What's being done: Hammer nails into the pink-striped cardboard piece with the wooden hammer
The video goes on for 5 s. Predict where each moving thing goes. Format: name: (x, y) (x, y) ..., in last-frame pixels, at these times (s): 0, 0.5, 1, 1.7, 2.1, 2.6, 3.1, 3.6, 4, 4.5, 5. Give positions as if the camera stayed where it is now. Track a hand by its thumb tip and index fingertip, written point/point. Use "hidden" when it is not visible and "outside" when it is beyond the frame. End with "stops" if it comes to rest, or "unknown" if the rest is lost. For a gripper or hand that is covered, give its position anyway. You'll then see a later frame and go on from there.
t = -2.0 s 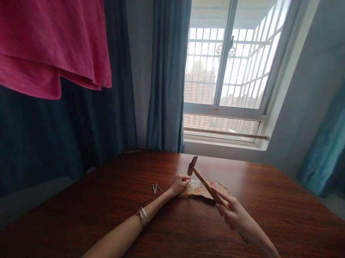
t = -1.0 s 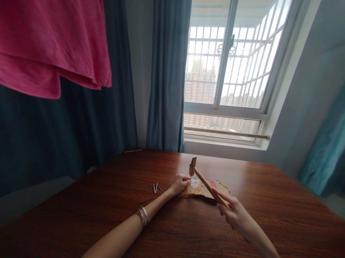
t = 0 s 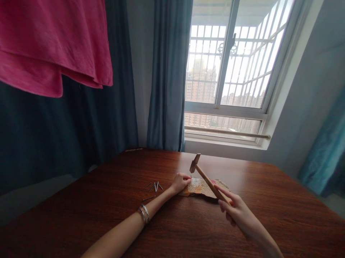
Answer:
wooden-handled hammer: (217, 193) (238, 191) (245, 194) (243, 196) (243, 197) (244, 198) stops
steel nail: hidden hidden hidden hidden hidden hidden (155, 190) (146, 188) (148, 185) (190, 187) (198, 184)
left hand: (191, 180)/(192, 180) (187, 176)/(190, 173) (194, 197)/(192, 175) (193, 198)/(192, 176) (192, 197)/(193, 175) (193, 200)/(193, 175) (174, 171)/(175, 169) (144, 187)/(144, 188) (148, 183)/(148, 185) (191, 188)/(190, 189) (194, 187)/(193, 181)
right hand: (219, 199)/(216, 185) (231, 193)/(236, 183) (242, 198)/(243, 188) (241, 200)/(239, 192) (243, 201)/(244, 200) (242, 202)/(244, 199) (242, 200)/(246, 196) (245, 195)/(250, 193) (246, 191)/(245, 186) (201, 190)/(199, 188) (200, 182)/(198, 183)

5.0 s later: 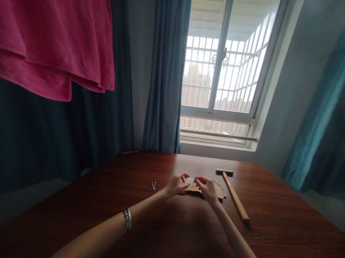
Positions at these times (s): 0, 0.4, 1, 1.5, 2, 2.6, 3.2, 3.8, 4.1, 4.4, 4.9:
wooden-handled hammer: (234, 195) (234, 195) (234, 195) (234, 195) (234, 195) (234, 195) (234, 194) (234, 188) (233, 183) (224, 184) (216, 187)
left hand: (189, 184)/(189, 179) (184, 194)/(184, 171) (186, 195)/(187, 172) (186, 185)/(186, 171) (191, 177)/(191, 173) (191, 177)/(191, 177) stops
right hand: (195, 179)/(193, 180) (195, 172)/(193, 173) (193, 175)/(191, 176) (192, 176)/(190, 179) (192, 178)/(190, 180) (193, 178)/(190, 179) (231, 188)/(235, 189) (228, 183)/(229, 182) (228, 179)/(230, 181) (221, 186)/(220, 184) (212, 184)/(211, 188)

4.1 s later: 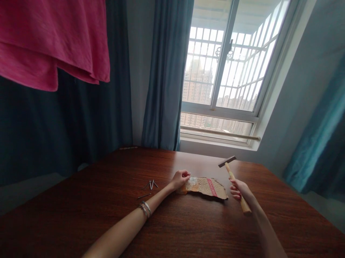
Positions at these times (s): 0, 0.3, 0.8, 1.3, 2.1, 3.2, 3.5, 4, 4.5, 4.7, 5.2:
wooden-handled hammer: (236, 185) (227, 187) (218, 191) (216, 193) (216, 193) (217, 192) (216, 193) stops
right hand: (230, 181)/(232, 182) (223, 188)/(222, 186) (214, 186)/(212, 191) (211, 186)/(206, 187) (210, 187)/(205, 184) (212, 186)/(206, 181) (211, 186)/(205, 182) (208, 188)/(203, 183) stops

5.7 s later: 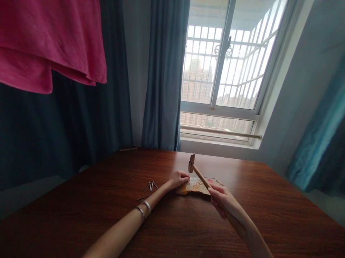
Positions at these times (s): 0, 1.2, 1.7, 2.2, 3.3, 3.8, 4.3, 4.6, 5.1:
wooden-handled hammer: (214, 194) (239, 194) (238, 197) (240, 197) stops
steel nail: (150, 186) (150, 186) (150, 186) (150, 186) (148, 187) (149, 185) (186, 187) (196, 191) (200, 181)
left hand: (189, 178)/(190, 180) (187, 196)/(189, 177) (185, 196)/(188, 177) (185, 196)/(189, 176) (146, 187)/(145, 188) (147, 186)/(147, 187) (188, 186)/(186, 189) (196, 193)/(195, 195) (184, 175)/(185, 169)
right hand: (210, 188)/(204, 184) (237, 191)/(239, 186) (238, 194)/(237, 187) (239, 194)/(239, 188) (236, 188)/(234, 185) (234, 188)/(232, 185) (201, 191)/(197, 191) (198, 192)/(193, 192) (203, 179)/(200, 180)

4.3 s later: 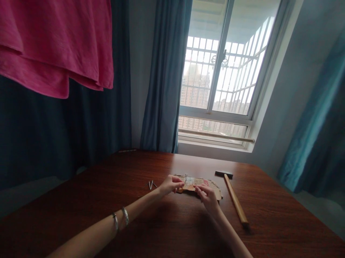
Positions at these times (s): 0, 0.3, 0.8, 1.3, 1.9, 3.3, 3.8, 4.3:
wooden-handled hammer: (234, 197) (234, 197) (234, 197) (234, 197) (234, 197) (234, 197) (232, 193) (227, 185)
steel nail: (184, 185) (192, 188) (196, 179) (190, 176) stops
left hand: (185, 184)/(184, 187) (192, 189)/(192, 192) (182, 174)/(183, 169) (184, 174)/(185, 166) (185, 175)/(188, 168) (189, 177)/(190, 176) stops
right hand: (197, 188)/(193, 188) (194, 189)/(190, 189) (199, 177)/(196, 179) (191, 173)/(189, 175) (190, 177)/(188, 177) (230, 185)/(234, 180) (229, 188)/(232, 192) (222, 178)/(222, 181)

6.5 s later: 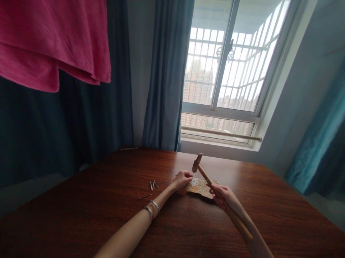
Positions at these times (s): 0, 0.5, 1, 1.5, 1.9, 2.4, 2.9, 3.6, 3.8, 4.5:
wooden-handled hammer: (220, 196) (219, 197) (219, 197) (219, 197) (218, 197) (219, 197) (218, 198) (218, 196) (223, 194) (238, 199)
right hand: (212, 184)/(207, 189) (212, 185)/(207, 188) (211, 185)/(207, 189) (211, 185)/(209, 193) (211, 185)/(209, 192) (211, 185)/(210, 194) (211, 186)/(211, 195) (211, 185)/(211, 194) (216, 184)/(216, 192) (232, 190)/(231, 192)

